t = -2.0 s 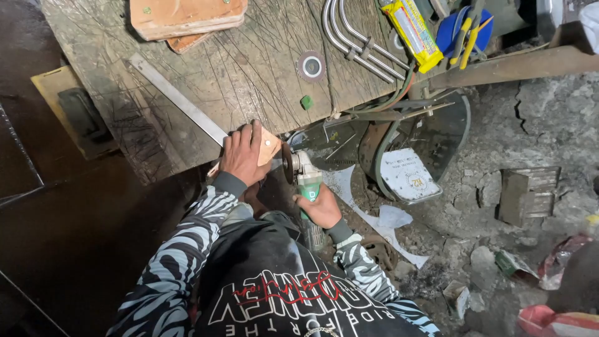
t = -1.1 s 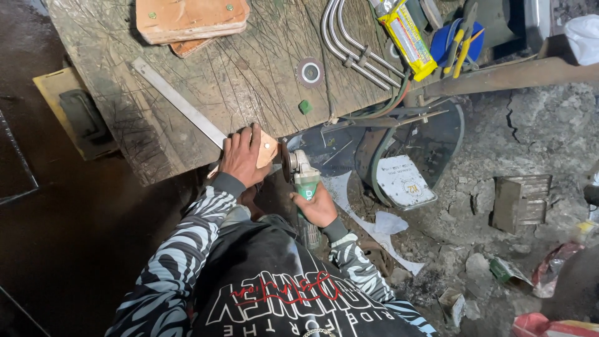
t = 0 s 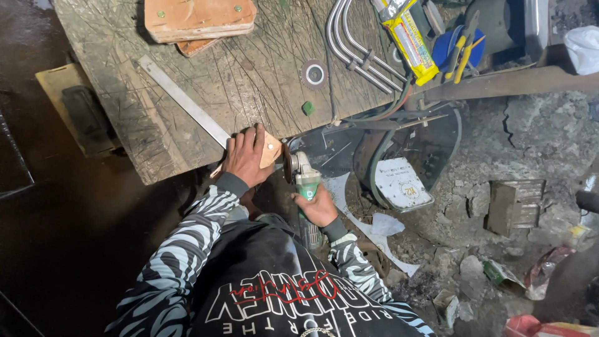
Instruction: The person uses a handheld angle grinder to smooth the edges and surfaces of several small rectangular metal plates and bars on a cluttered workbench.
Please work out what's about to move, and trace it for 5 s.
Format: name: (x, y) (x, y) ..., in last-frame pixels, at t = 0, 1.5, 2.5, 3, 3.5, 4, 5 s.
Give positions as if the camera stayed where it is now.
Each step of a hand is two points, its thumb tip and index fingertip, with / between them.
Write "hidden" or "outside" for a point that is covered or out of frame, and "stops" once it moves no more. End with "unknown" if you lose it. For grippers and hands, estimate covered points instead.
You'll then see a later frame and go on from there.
green angle grinder: (307, 189) (311, 181) (295, 191) (302, 190) (316, 182) (301, 191) (300, 193)
left hand: (271, 163)/(261, 125) (270, 165)/(265, 127) (274, 149)/(260, 128) (274, 150)/(261, 129) (273, 154)/(268, 132) (275, 150)/(261, 127) (275, 150)/(261, 128)
right hand: (293, 191)/(303, 185) (303, 192)/(308, 183) (280, 196)/(284, 195) (288, 197)/(292, 196) (309, 193)/(311, 185) (284, 201)/(292, 196) (286, 200)/(293, 197)

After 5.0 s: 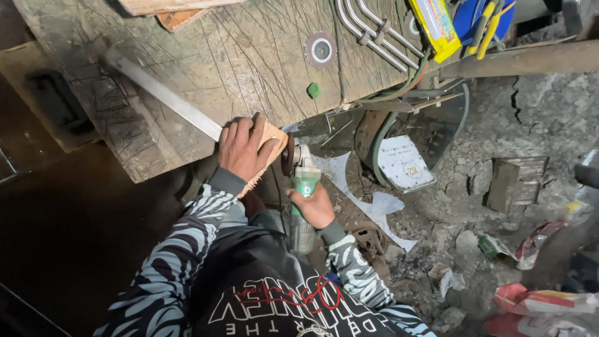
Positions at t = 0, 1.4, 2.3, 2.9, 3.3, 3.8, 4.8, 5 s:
green angle grinder: (304, 183) (334, 204) (303, 179) (320, 170) (338, 185) (358, 202) (353, 179) (342, 176)
wooden plate with a metal bar: (258, 154) (244, 146) (237, 135) (237, 124) (208, 95) (204, 28) outside outside
left hand: (278, 139)/(261, 116) (231, 172)/(222, 180) (226, 159)/(233, 165) (223, 147)/(210, 144) (192, 146)/(177, 130) outside (334, 162)/(331, 163) (300, 136)/(294, 137)
right hand: (290, 191)/(296, 187) (323, 212)/(326, 209) (287, 188)/(292, 185) (312, 182)/(312, 170) (325, 193)/(330, 191) (342, 205)/(353, 218) (352, 179)/(345, 180) (341, 176)/(335, 171)

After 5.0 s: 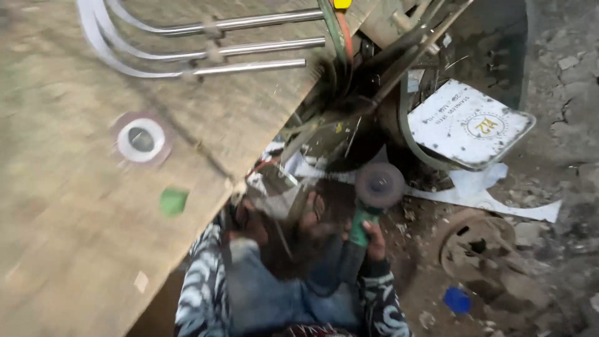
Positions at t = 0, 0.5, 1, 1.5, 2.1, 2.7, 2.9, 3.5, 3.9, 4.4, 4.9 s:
green angle grinder: (365, 221) (368, 202) (362, 217) (373, 254) (457, 268) (538, 249) (541, 256) (511, 297) (502, 324) outside outside
pair of wooden plates with metal bars: hidden hidden hidden (259, 235) outside outside hidden (185, 131) (165, 119) (76, 179) (76, 179)
left hand: (266, 218)/(259, 224) (269, 158)/(265, 151) (259, 179)/(250, 163) (249, 264)/(234, 235) outside outside unknown
right hand: (363, 222)/(353, 217) (372, 203)/(357, 194) (363, 215)/(350, 211) (373, 250)/(360, 245) (463, 261)/(440, 256) (544, 244)/(517, 237) (545, 252)/(512, 240) (521, 289)/(491, 274) (506, 321)/(477, 298) outside/(482, 328) outside

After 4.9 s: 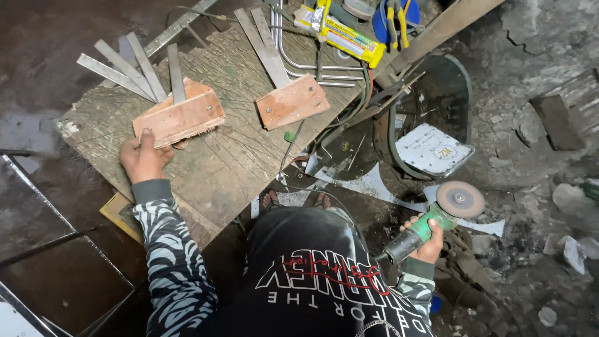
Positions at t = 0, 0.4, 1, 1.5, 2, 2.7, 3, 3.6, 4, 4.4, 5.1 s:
green angle grinder: (428, 225) (428, 220) (431, 223) (436, 223) (442, 262) (443, 219) (405, 173) (293, 177) (237, 210) (182, 236) (200, 220)
pair of wooden plates with metal bars: (292, 102) (292, 102) (294, 99) (351, 203) (388, 179) (366, 149) stops
left hand: (144, 130)/(144, 140) (169, 128)/(150, 118) (287, 131)/(277, 83) (356, 233)/(349, 181) (414, 189)/(397, 175) (418, 226)/(404, 222) (389, 210)/(375, 205) (306, 217)/(305, 208) (273, 214)/(256, 205) (217, 220)/(211, 225) (229, 208)/(223, 220)
right hand: (431, 219)/(422, 214) (430, 217)/(420, 214) (434, 221)/(422, 215) (436, 223)/(425, 216) (446, 258)/(434, 252) (448, 216)/(435, 210) (405, 169)/(396, 162) (283, 180)/(282, 177) (249, 200)/(250, 192) (340, 124)/(340, 128) (346, 68)/(347, 71)

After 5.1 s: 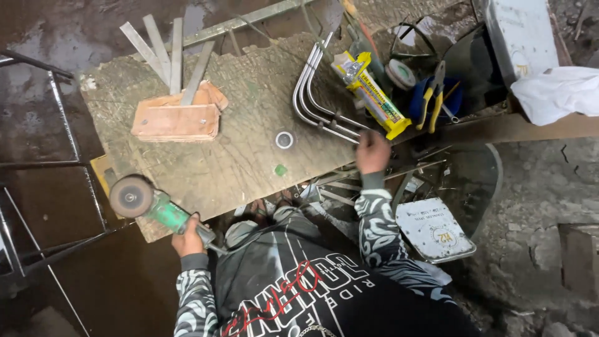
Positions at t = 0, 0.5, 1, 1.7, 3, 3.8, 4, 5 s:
green angle grinder: (167, 213) (163, 211) (166, 208) (169, 212) (172, 210) (181, 223) (184, 215) (155, 199)
wooden plate with a metal bar: (176, 122) (176, 122) (176, 122) (239, 104) (252, 97) stops
left hand: (198, 214)/(190, 221) (202, 210)/(190, 220) (195, 207)/(181, 216) (198, 210)/(185, 216) (200, 213)/(187, 215) (203, 243)/(200, 235) (207, 232)/(199, 227) (177, 198)/(170, 207)
right hand: (362, 131)/(363, 133) (399, 111)/(415, 107) (273, 134)/(280, 128) (265, 92)/(265, 96) (317, 129)/(325, 110) (178, 191)/(165, 188) (187, 189)/(186, 177) (393, 97)/(394, 99)

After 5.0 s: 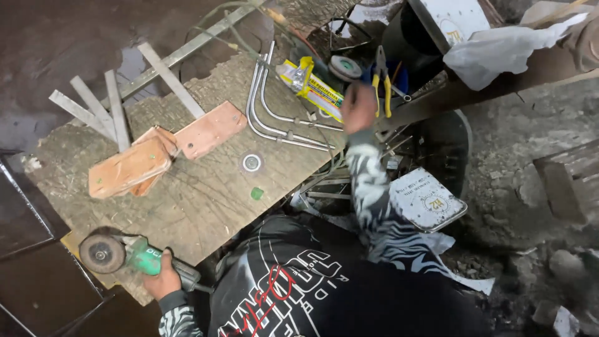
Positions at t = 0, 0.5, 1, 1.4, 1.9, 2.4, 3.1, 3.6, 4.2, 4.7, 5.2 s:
green angle grinder: (142, 258) (143, 257) (144, 257) (147, 260) (151, 259) (148, 258) (175, 229) (205, 223) (208, 235) (198, 236) (185, 238)
left hand: (165, 250)/(160, 261) (164, 249)/(156, 260) (162, 249)/(156, 258) (168, 248)/(161, 259) (173, 250)/(168, 261) (167, 250)/(160, 254) (195, 241)/(184, 237) (228, 240)/(214, 221) (228, 244)/(194, 215) (172, 262)/(98, 237) (126, 232)/(127, 207)
right hand: (347, 93)/(349, 94) (345, 55)/(353, 53) (342, 66)/(356, 59) (357, 64)/(364, 61) (368, 61)/(373, 56) (357, 62)/(366, 61) (310, 66)/(310, 67) (221, 183)/(223, 184) (201, 214)/(201, 181) (178, 215)/(161, 194) (169, 219)/(144, 199)

